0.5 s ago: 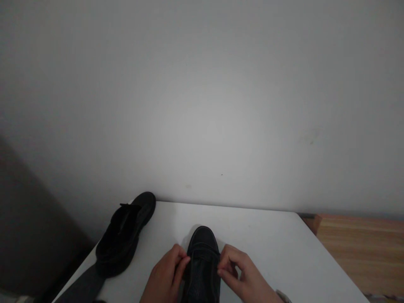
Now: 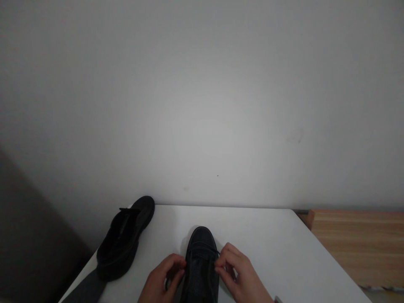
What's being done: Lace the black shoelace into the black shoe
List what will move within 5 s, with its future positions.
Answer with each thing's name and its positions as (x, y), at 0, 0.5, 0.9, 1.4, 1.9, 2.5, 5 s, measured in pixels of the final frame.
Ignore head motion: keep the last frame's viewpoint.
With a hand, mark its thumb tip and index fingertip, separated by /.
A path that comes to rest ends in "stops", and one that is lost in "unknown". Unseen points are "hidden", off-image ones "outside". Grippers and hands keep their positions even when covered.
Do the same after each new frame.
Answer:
left hand: (185, 268)/(186, 274) (182, 266)/(185, 274) (178, 262)/(185, 266) (183, 261)/(189, 266) (195, 284)/(193, 251) (189, 277)/(199, 258) (181, 264)/(184, 264)
right hand: (218, 267)/(219, 276) (216, 265)/(219, 274) (217, 265)/(220, 275) (217, 264)/(219, 275) (211, 285)/(210, 271) (225, 284)/(208, 260) (231, 255)/(231, 258)

